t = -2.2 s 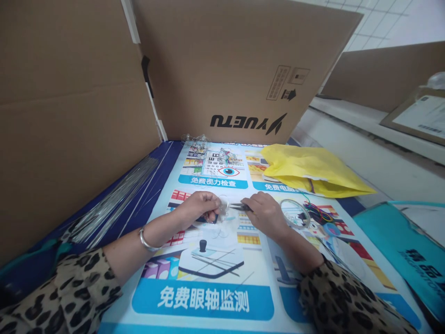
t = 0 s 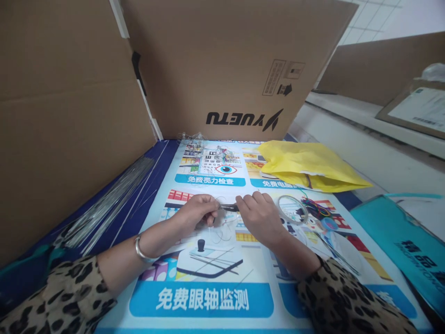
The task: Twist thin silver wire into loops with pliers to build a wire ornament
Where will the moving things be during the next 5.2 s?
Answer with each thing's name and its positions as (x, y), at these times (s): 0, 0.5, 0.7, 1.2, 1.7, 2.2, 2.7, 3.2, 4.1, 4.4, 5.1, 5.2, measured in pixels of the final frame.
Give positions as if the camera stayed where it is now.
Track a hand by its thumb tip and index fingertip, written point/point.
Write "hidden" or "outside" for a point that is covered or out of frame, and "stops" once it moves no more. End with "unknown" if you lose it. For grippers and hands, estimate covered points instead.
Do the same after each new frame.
left hand: (222, 206)/(215, 211) (221, 205)/(217, 211) (221, 205)/(216, 211) (219, 204)/(218, 211) (221, 203)/(219, 211) (223, 209)/(219, 214) (224, 208)/(219, 215) (223, 205)/(221, 213) (225, 208)/(221, 214) stops
right hand: (243, 204)/(237, 199) (243, 203)/(239, 200) (244, 203)/(240, 201) (244, 202)/(241, 199) (246, 203)/(239, 199) (246, 204)/(238, 201) (246, 205)/(239, 203) (247, 202)/(243, 201) (247, 204)/(243, 203) (247, 205)/(243, 203) (250, 207)/(246, 211) (250, 206)/(247, 209)

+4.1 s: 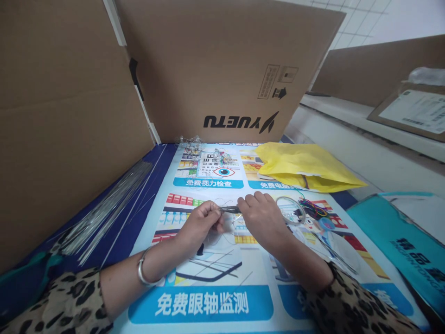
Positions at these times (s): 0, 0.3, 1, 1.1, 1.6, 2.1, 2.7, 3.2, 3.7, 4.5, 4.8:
dark needle-nose pliers: (234, 210) (233, 210) (235, 212) (236, 212) (237, 212) (236, 212) (235, 213) (236, 212) (237, 212) (245, 206) (245, 208)
right hand: (245, 206)/(242, 205) (245, 207)/(241, 205) (248, 209)/(244, 213) (248, 208)/(245, 211) (248, 206)/(246, 210) (248, 207)/(246, 210) (248, 210)/(247, 214) (248, 207)/(247, 211) (248, 206)/(246, 210) (258, 202)/(255, 206) (259, 203)/(254, 206)

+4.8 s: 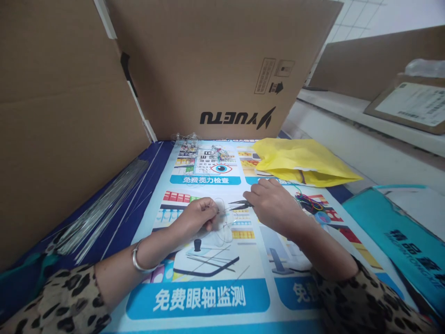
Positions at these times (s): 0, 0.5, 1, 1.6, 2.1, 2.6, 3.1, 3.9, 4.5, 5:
dark needle-nose pliers: (242, 204) (239, 210) (242, 209) (238, 209) (238, 214) (237, 216) (239, 215) (234, 214) stops
looped silver wire ornament: (220, 215) (219, 217) (225, 222) (223, 222) (222, 221) (221, 221) stops
left hand: (221, 208)/(214, 216) (220, 208)/(215, 217) (225, 218)/(221, 221) (226, 227)/(224, 207) (224, 219)/(221, 211) (221, 216)/(220, 209) (221, 211)/(221, 210) (219, 211)/(216, 213) (219, 212)/(215, 213) (221, 208)/(216, 215)
right hand: (256, 198)/(251, 201) (251, 205)/(250, 210) (257, 211)/(253, 214) (248, 211)/(248, 215) (242, 215)/(246, 219) (239, 218)/(245, 223) (248, 215)/(249, 220) (249, 216)/(246, 219) (249, 219)/(246, 223) (250, 218)/(246, 222)

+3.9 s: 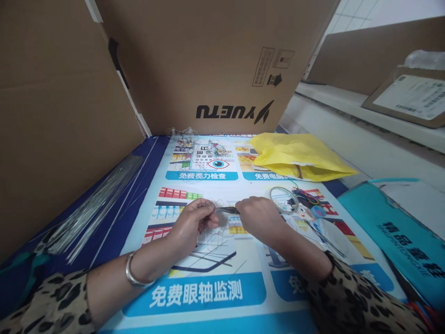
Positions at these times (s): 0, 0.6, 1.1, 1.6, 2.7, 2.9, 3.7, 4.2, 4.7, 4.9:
left hand: (216, 206)/(213, 208) (216, 207)/(212, 208) (218, 204)/(213, 211) (213, 199)/(212, 208) (215, 205)/(217, 209) (217, 208)/(219, 214) (213, 210)/(212, 218) (214, 210)/(214, 215) (215, 206)/(218, 211) (214, 202)/(214, 194)

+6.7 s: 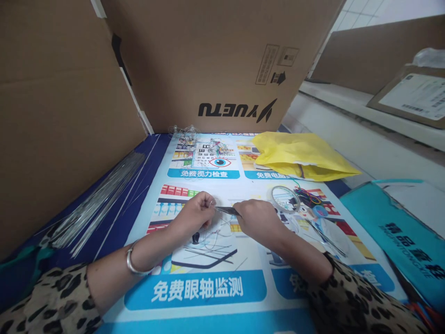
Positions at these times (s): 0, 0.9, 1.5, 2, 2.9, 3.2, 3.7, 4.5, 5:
dark needle-nose pliers: (230, 211) (238, 206) (241, 211) (242, 213) (230, 215) stops
left hand: (218, 210)/(214, 206) (217, 208)/(212, 206) (217, 210)/(213, 207) (216, 209)/(212, 207) (219, 218)/(218, 210) (219, 218)/(217, 211) (219, 215)/(216, 210) (220, 215)/(220, 220) (222, 215)/(218, 221)
right hand: (241, 213)/(238, 216) (251, 207)/(249, 211) (256, 212)/(254, 216) (255, 213)/(253, 217) (241, 210)/(241, 215) (241, 214)/(240, 218) (242, 213)/(240, 217) stops

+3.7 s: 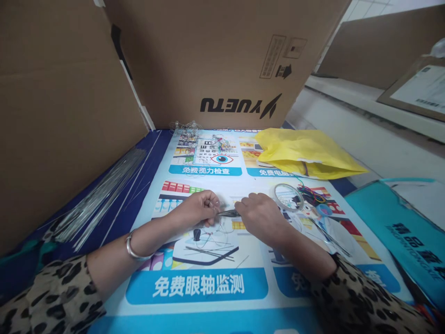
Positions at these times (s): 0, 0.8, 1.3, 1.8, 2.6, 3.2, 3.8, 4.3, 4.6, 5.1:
left hand: (221, 213)/(218, 208) (222, 212)/(221, 217) (224, 212)/(219, 219) (221, 215)/(219, 218) (221, 213)/(220, 218) (218, 220)/(219, 223) (216, 221)/(218, 225) (220, 216)/(220, 220) (222, 211)/(218, 214) (221, 200)/(216, 198)

